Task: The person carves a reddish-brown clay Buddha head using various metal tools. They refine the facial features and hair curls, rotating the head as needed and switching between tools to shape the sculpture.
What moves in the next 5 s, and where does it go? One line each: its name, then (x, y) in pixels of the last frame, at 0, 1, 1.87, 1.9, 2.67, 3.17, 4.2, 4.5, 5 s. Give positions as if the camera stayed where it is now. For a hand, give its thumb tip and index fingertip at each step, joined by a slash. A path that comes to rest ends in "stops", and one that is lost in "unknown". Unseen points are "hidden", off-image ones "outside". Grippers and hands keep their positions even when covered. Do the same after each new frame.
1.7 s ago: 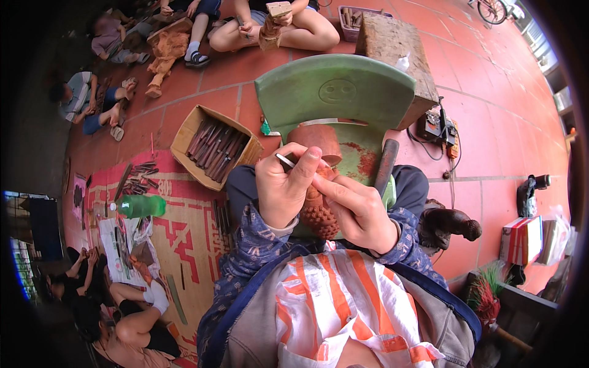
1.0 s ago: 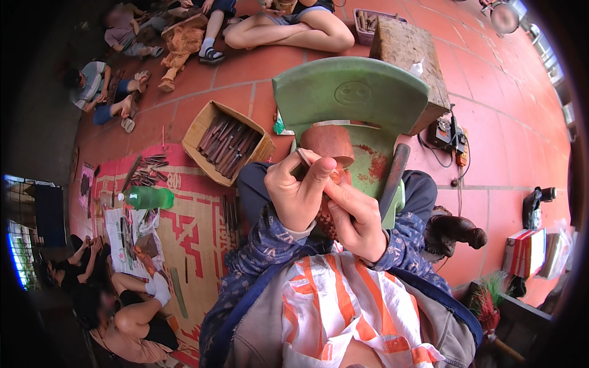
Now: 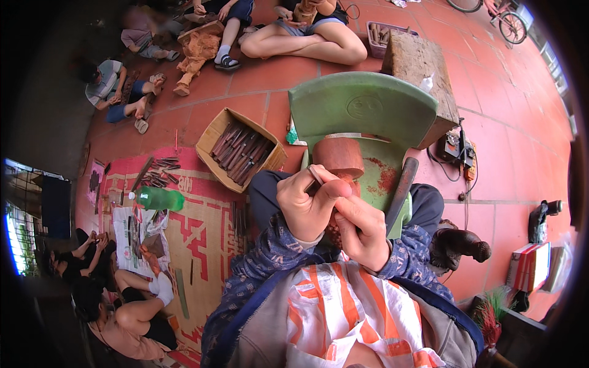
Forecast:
left hand: (351, 180)/(338, 180) (344, 175)/(323, 186) (342, 168)/(327, 183) (342, 168)/(327, 183) (343, 165)/(324, 183) (342, 170)/(325, 182) (348, 175)/(325, 184) (345, 176)/(324, 183) (342, 169)/(320, 179)
right hand: (336, 217)/(328, 194) (338, 221)/(327, 195) (343, 218)/(330, 193) (344, 218)/(331, 192) (342, 216)/(332, 187) (348, 217)/(333, 192) (348, 219)/(334, 194) (350, 221)/(334, 194) (347, 215)/(334, 187)

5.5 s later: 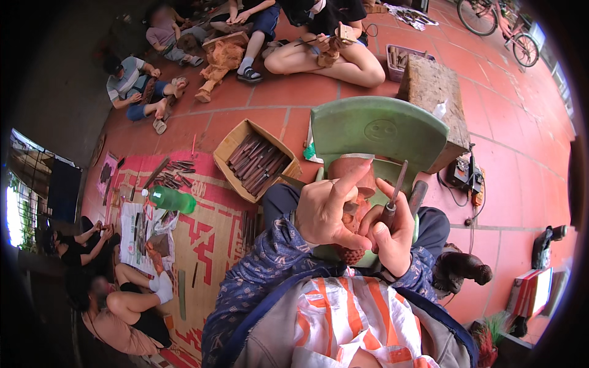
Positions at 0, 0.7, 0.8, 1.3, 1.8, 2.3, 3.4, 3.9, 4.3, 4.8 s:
thin carving knife with dark handle: (391, 202) (392, 201) (394, 202) (404, 209) (384, 209) hidden hidden hidden hidden hidden
long flat metal chisel: (292, 180) (292, 180) (292, 180) (292, 180) (292, 180) (355, 220) (304, 175) (312, 169) (316, 171) (311, 173)
left hand: (372, 251)/(366, 160) (381, 259)/(378, 166) (381, 259)/(378, 166) (366, 245)/(352, 164) (282, 173)/(288, 159) (311, 189)/(337, 177) (314, 155)/(338, 165) (320, 143)/(333, 161) (322, 144)/(334, 164) (309, 139)/(325, 157)
right hand: (368, 225)/(375, 185) (373, 219)/(371, 185) (375, 220)/(371, 185) (390, 224)/(386, 194) (382, 229)/(395, 202) (370, 245)/(366, 215) (345, 215)/(350, 203) (341, 207)/(354, 197) (342, 211)/(356, 201) (340, 203)/(352, 194)

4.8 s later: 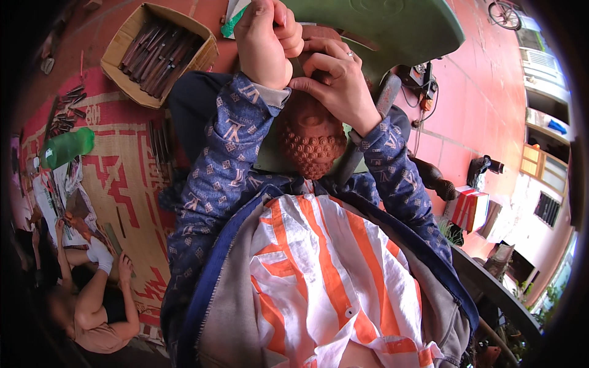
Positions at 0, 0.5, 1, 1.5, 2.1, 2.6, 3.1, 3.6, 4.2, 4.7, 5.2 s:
long flat metal chisel: (277, 43) (263, 47) (255, 32) (263, 46) (309, 24) (316, 27) (310, 29) (304, 30) (327, 31) (329, 24) (335, 30)
left hand: outside/(278, 22) (241, 8)/(267, 36) (230, 1)/(259, 26) (241, 10)/(268, 38) outside/(317, 20) outside/(314, 23) outside/(314, 22) outside/(302, 34) outside/(325, 33) outside/(327, 29) outside/(330, 34)
right hand: (292, 93)/(309, 81) (292, 102)/(309, 89) (288, 91)/(305, 81) (294, 103)/(310, 90) (300, 90)/(316, 70) (301, 96)/(300, 67) (298, 95)/(305, 72) (297, 103)/(311, 88) (301, 106)/(308, 81) (300, 98)/(311, 80) (302, 100)/(313, 83)

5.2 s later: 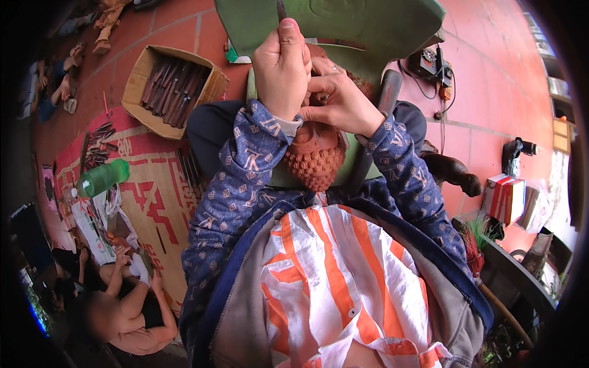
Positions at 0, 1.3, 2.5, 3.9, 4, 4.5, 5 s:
long flat metal chisel: (291, 51) (280, 39) (280, 37) (287, 39) (277, 50) (274, 41) (267, 51)
left hand: (287, 17)/(299, 51) (270, 12)/(286, 45) (269, 11)/(285, 44) (282, 9)/(291, 41) (271, 15)/(283, 48) (263, 13)/(279, 44) (253, 19)/(273, 48)
right hand: (295, 118)/(304, 99) (289, 113)/(301, 99) (290, 111)/(301, 96) (285, 106)/(297, 91) (290, 115)/(300, 99) stops

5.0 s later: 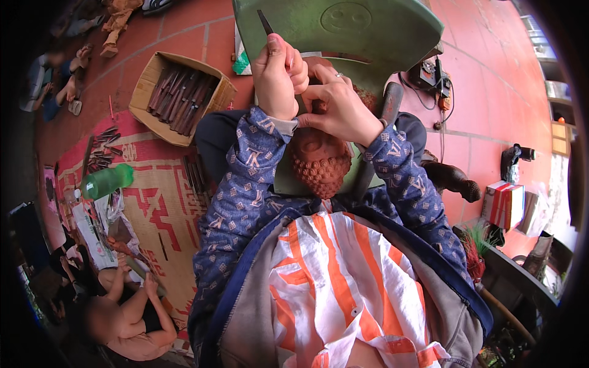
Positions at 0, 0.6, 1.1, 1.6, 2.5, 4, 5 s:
long flat metal chisel: (282, 62) (275, 69) (257, 51) (259, 80) hidden (416, 73) (414, 110)
left hand: (269, 30)/(287, 59) (259, 37)/(278, 64) (270, 51)/(271, 54) (249, 52)/(260, 77) unknown
right hand: (302, 121)/(306, 106) (301, 123)/(310, 107) (293, 116)/(304, 103) (298, 125)/(305, 111) (291, 119)/(297, 105) (397, 106)/(402, 111) (372, 130)/(372, 124)

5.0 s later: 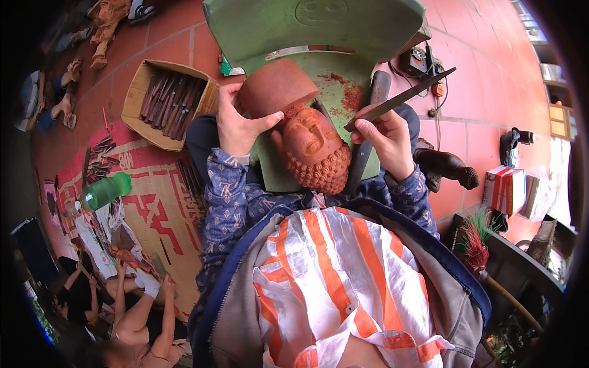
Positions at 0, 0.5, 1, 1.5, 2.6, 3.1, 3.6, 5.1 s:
reddish-brown Buddha head sculpture: (302, 127) (312, 120) (315, 125) (315, 125) (315, 125) (315, 125) (315, 125) (309, 121)
long flat metal chisel: (401, 98) (335, 50) (313, 54) (313, 59) (321, 55) (319, 41) (336, 44) (323, 44)
left hand: (283, 112)/(247, 83) (293, 97)/(263, 67) (323, 67)/(323, 53) (314, 86)/(314, 74) (317, 79)/(310, 69) (317, 68)/(308, 59) (329, 70)/(317, 62) (270, 61)/(272, 63)
right hand: (359, 122)/(358, 115) (327, 102)/(333, 96) (319, 111)/(325, 100) (317, 117)/(329, 110) (318, 106)/(332, 107) (316, 96)/(326, 97) (327, 98)/(334, 100) (317, 98)/(324, 96)

